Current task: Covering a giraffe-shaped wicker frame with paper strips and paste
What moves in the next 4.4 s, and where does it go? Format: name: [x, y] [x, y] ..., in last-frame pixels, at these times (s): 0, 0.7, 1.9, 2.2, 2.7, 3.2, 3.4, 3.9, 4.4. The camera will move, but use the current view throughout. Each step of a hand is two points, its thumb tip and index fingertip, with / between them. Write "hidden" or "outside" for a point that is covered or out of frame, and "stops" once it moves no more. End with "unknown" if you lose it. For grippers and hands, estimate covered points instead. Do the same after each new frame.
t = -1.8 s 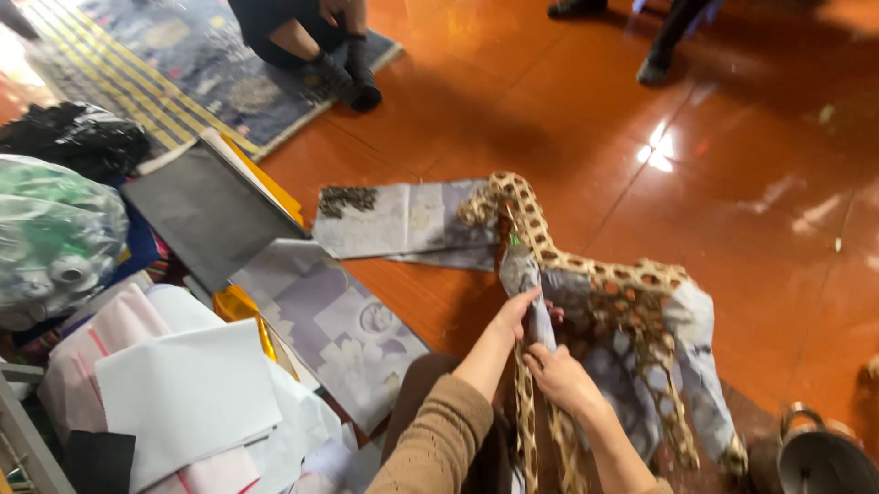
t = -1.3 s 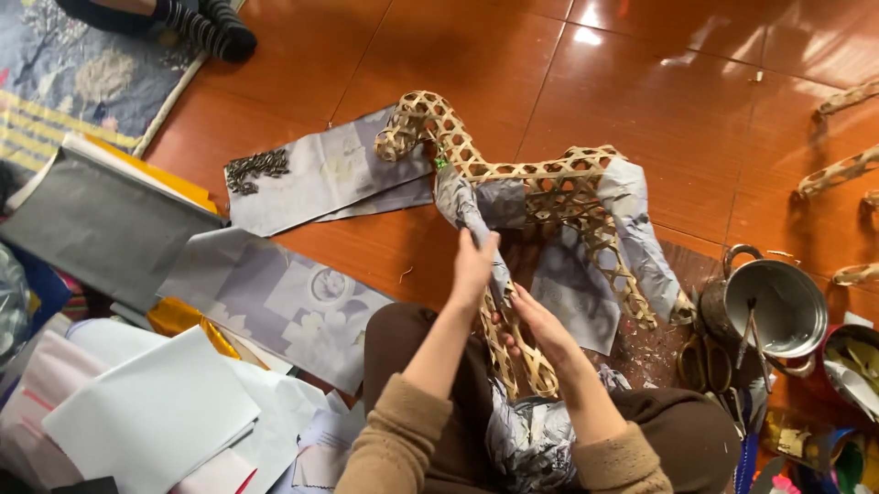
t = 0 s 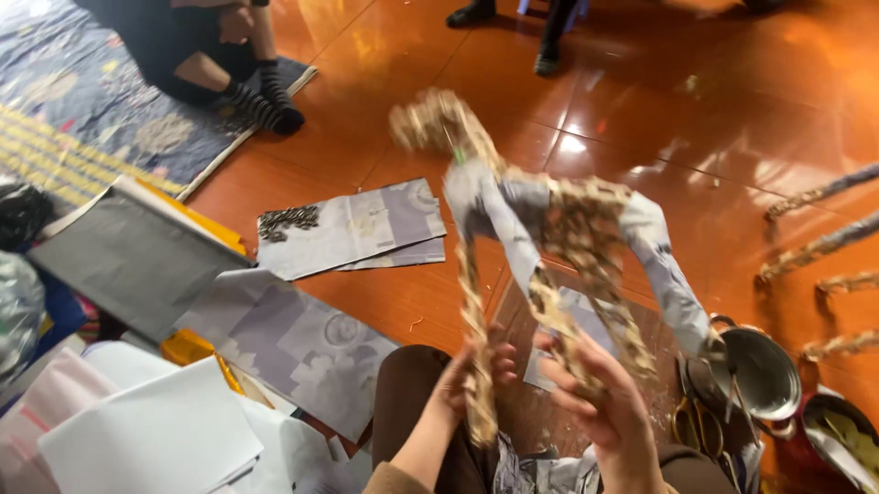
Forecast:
giraffe-shaped wicker frame: [543, 213] [445, 232] [436, 234] stops
small lilac patterned paper sheet: [574, 327] [574, 327] [574, 327] [611, 348] [633, 331] [620, 342] [612, 347] [618, 347] [575, 403]
left hand: [472, 344]/[499, 330] [485, 292]/[496, 301] [525, 392]/[521, 384] [528, 389]/[522, 382] [530, 387]/[531, 386] [563, 308]/[558, 325] [560, 325]/[553, 307] [545, 322]/[538, 300] [473, 389]/[483, 375]
right hand: [576, 351]/[552, 333] [547, 413]/[552, 406] [596, 409]/[634, 407] [598, 387]/[605, 382] [634, 373]/[637, 370] [608, 394]/[619, 385] [600, 392]/[611, 384] [617, 403]/[623, 389] [626, 398]/[626, 394]

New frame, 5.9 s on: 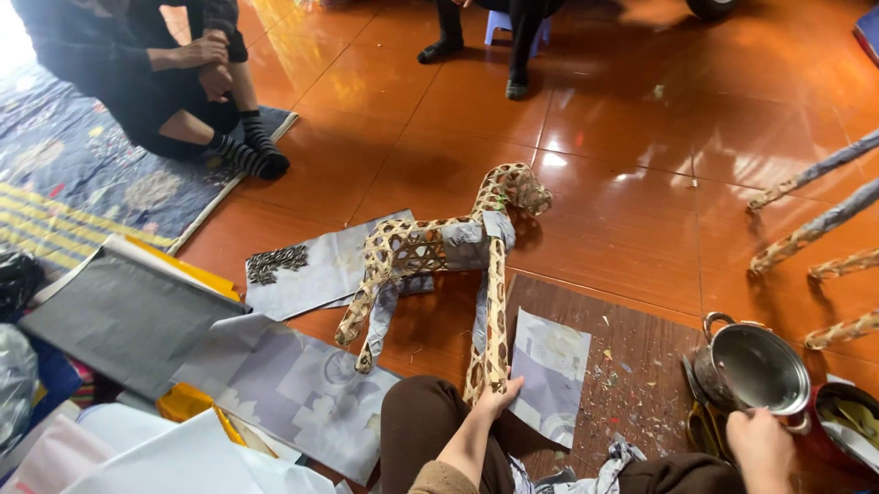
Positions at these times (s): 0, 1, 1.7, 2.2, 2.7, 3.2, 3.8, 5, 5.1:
small lilac patterned paper sheet: [549, 375] [547, 369] [546, 362] [552, 360] [550, 353] [551, 354] [562, 368] [565, 360] [567, 356]
wooden paste brush sticks: hidden hidden hidden hidden [553, 341] [576, 423] [559, 342] [756, 347] [770, 367]
left hand: [523, 377]/[507, 365] [508, 381]/[510, 380] [509, 379]/[509, 376] [516, 374]/[511, 364] [532, 390]/[520, 382] [529, 386]/[529, 384] [535, 401]/[532, 392] [542, 390]/[541, 380] [541, 388]/[543, 378]

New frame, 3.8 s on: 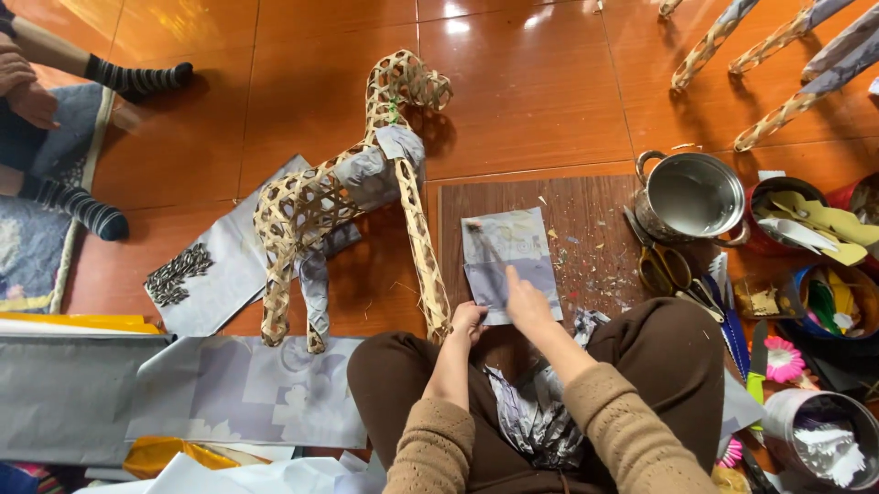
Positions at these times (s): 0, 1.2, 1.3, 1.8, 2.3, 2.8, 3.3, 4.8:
wooden paste brush sticks: [492, 251] [681, 188] [697, 202] [655, 223] [661, 224] [574, 263] [547, 325] [562, 229]
right hand: [519, 295]/[513, 268] [675, 240]/[676, 224] [693, 241]/[695, 236] [649, 257]/[643, 252] [661, 249]/[653, 247] [595, 307]/[593, 287] [589, 377]/[575, 342] [578, 275]/[579, 257]

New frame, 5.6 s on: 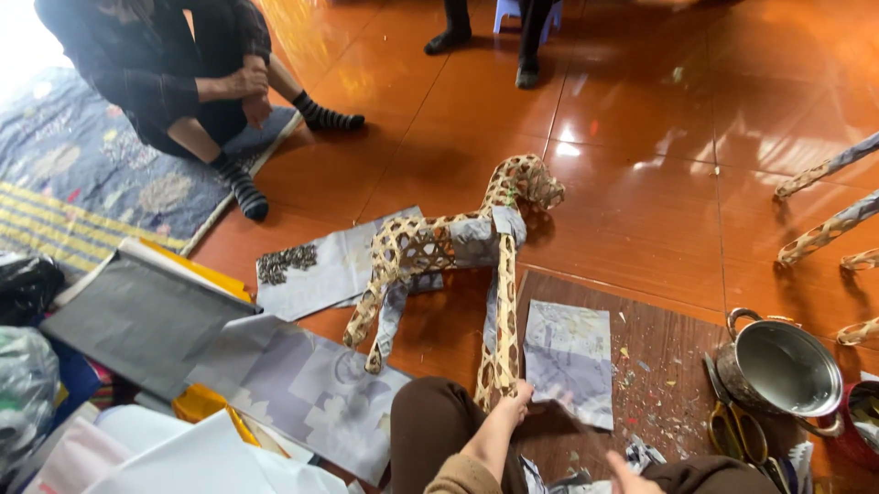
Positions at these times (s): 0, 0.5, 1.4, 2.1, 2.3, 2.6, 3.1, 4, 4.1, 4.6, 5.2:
giraffe-shaped wicker frame: [453, 243] [453, 243] [453, 243] [453, 243] [453, 243] [453, 243] [451, 244] [444, 238] [451, 246] [474, 261] [485, 260]
small lilac patterned paper sheet: [567, 362] [567, 366] [570, 362] [571, 353] [567, 345] [571, 333] [618, 371] [605, 402] [603, 406] [595, 425] [532, 357]
wooden paste brush sticks: [584, 428] [611, 352] [755, 386] stops
left hand: [531, 389]/[532, 380] [530, 390]/[531, 387] [539, 393]/[534, 380] [543, 384]/[538, 370] [543, 387]/[536, 370] [497, 350]/[503, 353] [488, 292]/[516, 315] [525, 298]/[503, 286] [529, 309]/[509, 297] [554, 338]/[536, 322] [457, 320]/[491, 328]
right hand: [614, 471]/[613, 442] [630, 391]/[631, 382] [809, 445]/[789, 427] [557, 399]/[549, 375] [557, 385]/[552, 376] [596, 365]/[601, 361] [671, 393]/[672, 387] unknown

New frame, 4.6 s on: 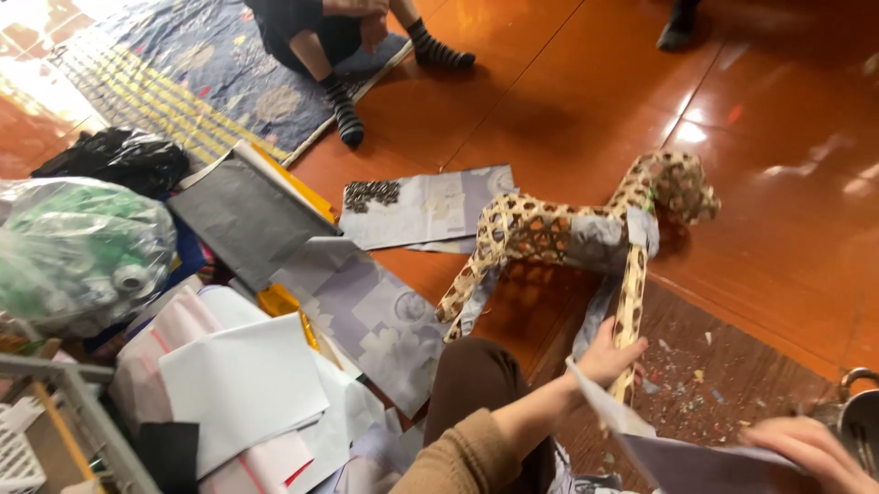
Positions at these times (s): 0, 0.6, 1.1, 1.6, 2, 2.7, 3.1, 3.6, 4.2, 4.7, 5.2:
giraffe-shaped wicker frame: [571, 237] [585, 239] [585, 239] [585, 239] [585, 239] [585, 239] [588, 245] [586, 235] stops
small lilac patterned paper sheet: [680, 450] [618, 356] [605, 369] [603, 325] [616, 327] [620, 315] [617, 316] [606, 308] [623, 312] [637, 294] [641, 263]
left hand: [645, 343]/[625, 319] [539, 293]/[574, 312] [578, 317]/[593, 335] [568, 287]/[565, 289] [573, 292]/[570, 296] [577, 300]/[581, 301] [563, 297]/[558, 279] [676, 275]/[648, 262] [652, 282]/[648, 244] [664, 276]/[641, 242] [636, 283]/[613, 285]
right hand: [774, 489]/[752, 432] [654, 290]/[647, 307] [653, 293]/[651, 292] [668, 250]/[661, 252] [665, 241]/[665, 252] [646, 254]/[672, 249] [638, 267]/[671, 257] [645, 275]/[646, 271] [656, 358]/[633, 346] [670, 298]/[653, 291] [625, 284]/[634, 261]

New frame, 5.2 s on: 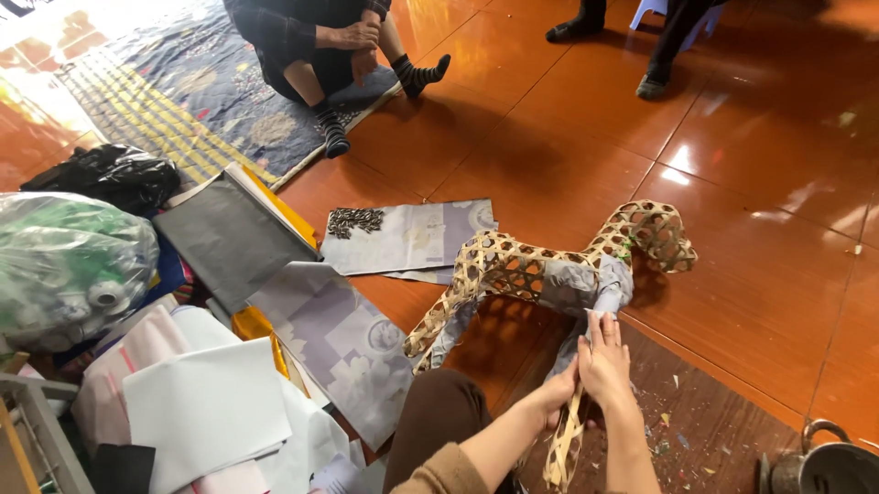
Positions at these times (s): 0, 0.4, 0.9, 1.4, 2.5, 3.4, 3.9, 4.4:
giraffe-shaped wicker frame: [549, 279] [550, 274] [547, 278] [547, 282] [628, 241] stops
small lilac patterned paper sheet: [602, 313] [606, 312] [606, 309] [592, 343] [709, 270] stops
left hand: [590, 337]/[572, 335] [587, 336]/[565, 324] [607, 350]/[587, 314] [613, 314]/[584, 321] [528, 336]/[534, 332] [542, 366]/[545, 364] [540, 364]/[544, 363] [392, 332]/[387, 342]
right hand: [579, 337]/[591, 313] [583, 334]/[604, 324] [581, 405]/[568, 397] [583, 409]/[577, 391] outside outside outside outside

